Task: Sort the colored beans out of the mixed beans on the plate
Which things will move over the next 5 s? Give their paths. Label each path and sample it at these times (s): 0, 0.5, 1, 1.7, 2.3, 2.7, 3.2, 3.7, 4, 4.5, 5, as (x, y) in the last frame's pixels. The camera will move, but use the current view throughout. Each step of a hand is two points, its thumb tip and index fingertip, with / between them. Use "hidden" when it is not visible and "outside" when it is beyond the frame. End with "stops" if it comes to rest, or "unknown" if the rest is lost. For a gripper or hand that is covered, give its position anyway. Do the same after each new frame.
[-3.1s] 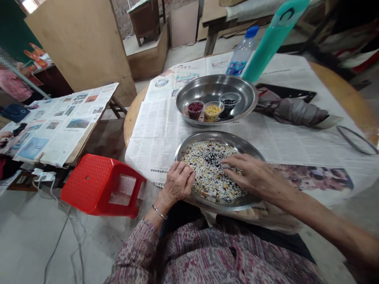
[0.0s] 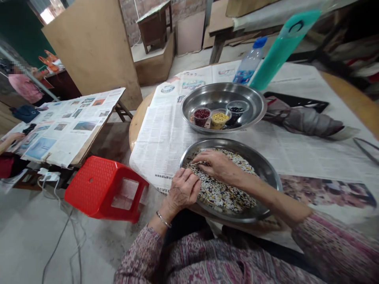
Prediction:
right hand: (196, 166)/(191, 166) (223, 167)/(219, 170) (208, 172)/(204, 172) (239, 190)/(240, 194) (209, 173)/(206, 171) (209, 176)/(207, 180) (227, 190)/(220, 195) (207, 176)/(201, 173) (217, 171)/(214, 176) (220, 167)/(216, 164) (208, 156)/(205, 152)

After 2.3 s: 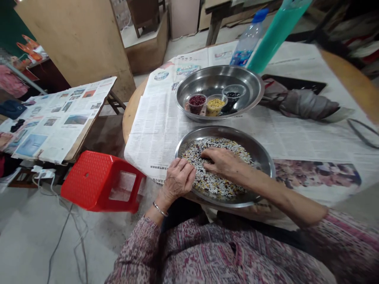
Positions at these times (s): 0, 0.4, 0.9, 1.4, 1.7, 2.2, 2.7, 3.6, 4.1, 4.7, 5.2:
pile of mixed beans: (216, 168) (216, 169) (216, 165) (216, 164) (214, 167) (214, 168) (215, 169) (214, 164) (217, 165) (217, 159) (214, 169)
right hand: (204, 162)/(201, 160) (204, 165)/(202, 168) (221, 177)/(215, 183) (202, 165)/(196, 162) (211, 160)/(209, 164) (214, 155)/(211, 153) (203, 145)/(200, 141) (213, 163)/(204, 163) (199, 160)/(192, 162) (198, 181)/(192, 183) (210, 148)/(205, 143)

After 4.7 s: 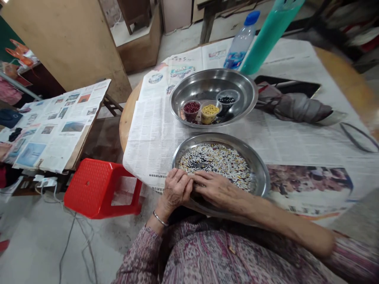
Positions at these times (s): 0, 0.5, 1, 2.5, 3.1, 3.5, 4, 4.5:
pile of mixed beans: (214, 167) (211, 176) (213, 171) (213, 171) (213, 171) (213, 171) (213, 171) (213, 168)
left hand: (192, 181)/(192, 185) (191, 180)/(192, 185) (191, 180)/(192, 184) (197, 179)/(196, 180) (197, 179)/(199, 183) (195, 183)/(198, 182) (194, 181)/(200, 182) (207, 192)/(210, 177)
right hand: (196, 189)/(190, 191) (207, 156)/(202, 150) (227, 186)/(225, 193) (232, 182)/(224, 182) (245, 179)/(233, 180) (236, 179)/(230, 177) (237, 178)/(233, 180) (239, 178)/(236, 183)

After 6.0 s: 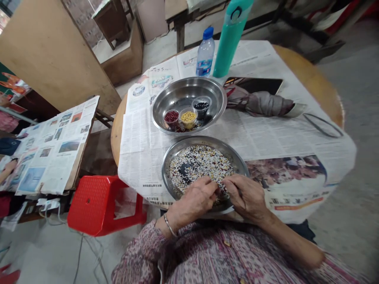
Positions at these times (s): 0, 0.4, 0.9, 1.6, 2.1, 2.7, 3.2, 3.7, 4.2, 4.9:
pile of mixed beans: (200, 170) (203, 175) (202, 170) (206, 173) (201, 169) (206, 174) (199, 178) stops
left hand: (214, 193)/(219, 195) (220, 170)/(226, 164) (209, 195)/(207, 180) (197, 164)/(189, 151) (221, 188)/(224, 186) (192, 169)/(193, 164) (179, 184)/(182, 190) (178, 183)/(180, 187) (183, 187)/(183, 187) (187, 188)/(185, 186)
right hand: (226, 183)/(221, 186) (233, 180)/(226, 182) (232, 181)/(226, 182) (233, 179)/(225, 183) (236, 180)/(226, 182) (234, 180)/(227, 179) (228, 179)/(227, 179) (218, 184)/(220, 183) (206, 143)/(207, 142) (185, 118)/(185, 117)

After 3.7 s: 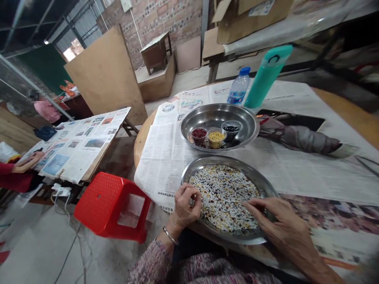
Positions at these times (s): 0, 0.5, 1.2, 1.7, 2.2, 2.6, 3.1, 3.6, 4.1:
left hand: (198, 195)/(200, 199) (204, 199)/(204, 200) (208, 202)/(205, 200) (209, 202)/(205, 200) (209, 201)/(206, 200) (207, 199)/(205, 200) stops
right hand: (245, 207)/(247, 206) (238, 158)/(238, 159) (214, 135)/(214, 135) (214, 137)/(214, 136) (214, 139)/(213, 139) (221, 219)/(224, 228) (216, 170)/(212, 171) (210, 208)/(207, 208) (218, 188)/(217, 189)

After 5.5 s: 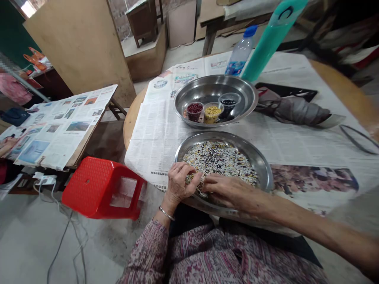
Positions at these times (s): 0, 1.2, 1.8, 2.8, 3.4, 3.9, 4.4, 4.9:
right hand: (208, 192)/(202, 195) (232, 181)/(233, 186) (204, 189)/(200, 186) (194, 177)/(186, 173) (227, 187)/(227, 194) (210, 175)/(205, 177) (229, 192)/(228, 200) (216, 164)/(208, 160)

